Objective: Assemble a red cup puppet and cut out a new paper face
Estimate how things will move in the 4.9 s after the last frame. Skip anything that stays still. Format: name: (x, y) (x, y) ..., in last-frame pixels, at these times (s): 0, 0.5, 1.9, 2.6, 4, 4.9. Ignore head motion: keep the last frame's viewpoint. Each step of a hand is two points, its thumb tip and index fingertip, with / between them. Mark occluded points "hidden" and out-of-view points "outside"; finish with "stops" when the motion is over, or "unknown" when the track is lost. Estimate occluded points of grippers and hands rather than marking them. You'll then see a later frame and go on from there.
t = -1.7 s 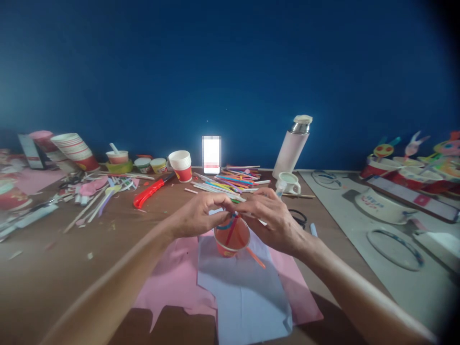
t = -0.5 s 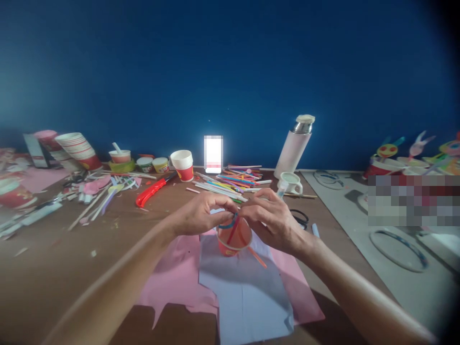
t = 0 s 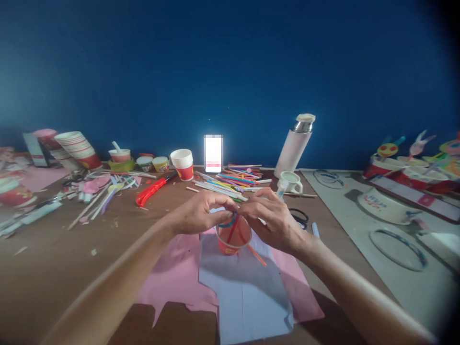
left hand: (232, 216)/(242, 215) (236, 220)/(242, 214) (238, 215)/(243, 214) (241, 214)/(243, 215) (230, 210)/(240, 197) (235, 208)/(235, 208)
right hand: (247, 213)/(241, 217) (248, 212)/(239, 216) (247, 215)/(241, 217) (244, 210)/(242, 208) (248, 207)/(247, 213) (248, 208)/(247, 215)

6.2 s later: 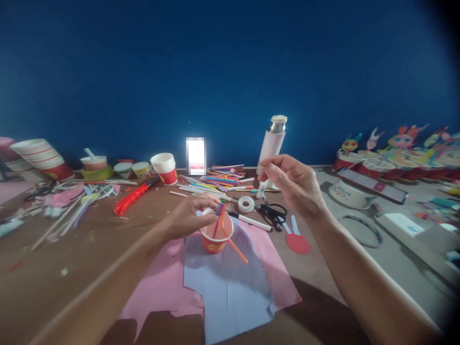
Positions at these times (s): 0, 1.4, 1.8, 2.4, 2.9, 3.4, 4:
red paper face with checkered ears: (297, 241) (297, 238) (295, 236) (312, 228) (296, 233) stops
left hand: (220, 217)/(224, 216) (218, 209)/(221, 205) (216, 210)/(221, 206) (213, 210)/(219, 204) (213, 212)/(222, 203) (219, 213)/(224, 204) (219, 212)/(224, 203)
right hand: (267, 167)/(260, 167) (294, 243)/(306, 241) (300, 242)/(304, 241) (319, 234)/(317, 231) (321, 235)/(318, 233) (298, 233)/(302, 234) (300, 235)/(305, 233)

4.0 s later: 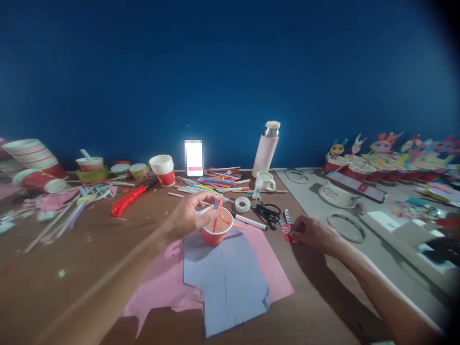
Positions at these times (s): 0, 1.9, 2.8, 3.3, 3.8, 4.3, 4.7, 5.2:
red paper face with checkered ears: (289, 231) (298, 215) (226, 206) (229, 211) (224, 212) (226, 211) (226, 209) (224, 205)
left hand: (218, 211)/(223, 203) (218, 210)/(220, 203) (214, 208)/(217, 205) (216, 206)/(216, 209) (219, 209)/(218, 213) (221, 211)/(218, 216) (219, 211)/(218, 212) (220, 213)/(219, 210)
right hand: (293, 232)/(297, 231) (298, 219)/(306, 223) (230, 209)/(227, 206) (231, 215)/(229, 214) (227, 216)/(222, 212) (226, 215)/(227, 217) (229, 212)/(234, 217) (227, 207)/(230, 211)

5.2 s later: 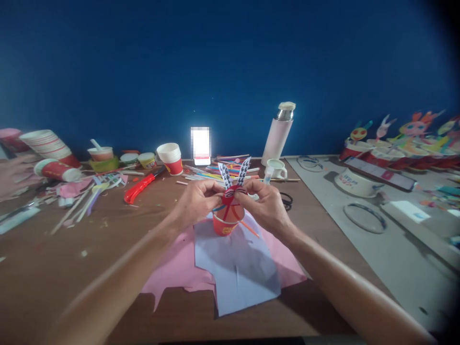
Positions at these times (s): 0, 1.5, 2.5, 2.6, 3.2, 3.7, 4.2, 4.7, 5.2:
left hand: (230, 200)/(229, 197) (231, 197)/(229, 196) (234, 199)/(233, 194) (234, 199)/(233, 195) (231, 200)/(237, 195) (231, 200)/(237, 196) (229, 201)/(238, 195) (230, 204)/(240, 193) (235, 197)/(241, 192)
right hand: (238, 194)/(241, 198) (243, 185)/(245, 188) (239, 189)/(245, 194) (239, 189)/(245, 193) (239, 189)/(245, 195) (238, 191)/(243, 196) (236, 193)/(241, 196) (237, 191)/(241, 194) (239, 189)/(241, 193)

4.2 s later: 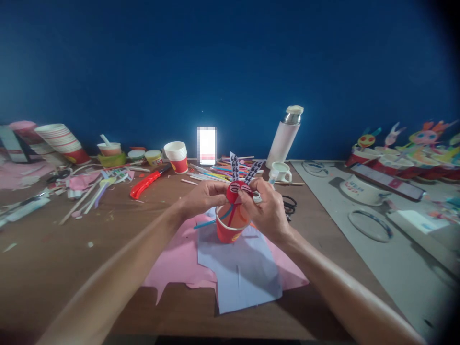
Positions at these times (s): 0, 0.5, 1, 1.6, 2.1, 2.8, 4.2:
right hand: (242, 192)/(247, 196) (243, 191)/(247, 194) (245, 189)/(246, 193) (246, 183)/(246, 191) (254, 180)/(246, 185) (241, 193)/(238, 191) (244, 194)/(241, 193)

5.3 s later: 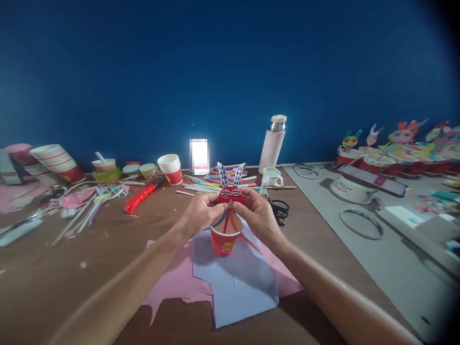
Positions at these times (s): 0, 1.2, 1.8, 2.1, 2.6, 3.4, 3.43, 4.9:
red paper cup with straws: (226, 237) (221, 262) (229, 250) (231, 235) (227, 239) (227, 246) (227, 246) (219, 235)
red paper face with checkered ears: (231, 193) (216, 206) (218, 201) (225, 192) (231, 195) (231, 194) (231, 194) (221, 188)
left hand: (231, 205)/(236, 197) (215, 219)/(218, 218) (221, 208)/(223, 208) (228, 202)/(232, 197) (231, 207)/(235, 198) (233, 207)/(237, 201) (233, 207)/(237, 201) (222, 199)/(226, 191)
right hand: (233, 203)/(233, 192) (227, 219)/(222, 210) (235, 216)/(226, 203) (233, 211)/(233, 205) (237, 204)/(237, 207) (236, 204)/(236, 204) (236, 204)/(236, 203) (233, 213)/(230, 207)

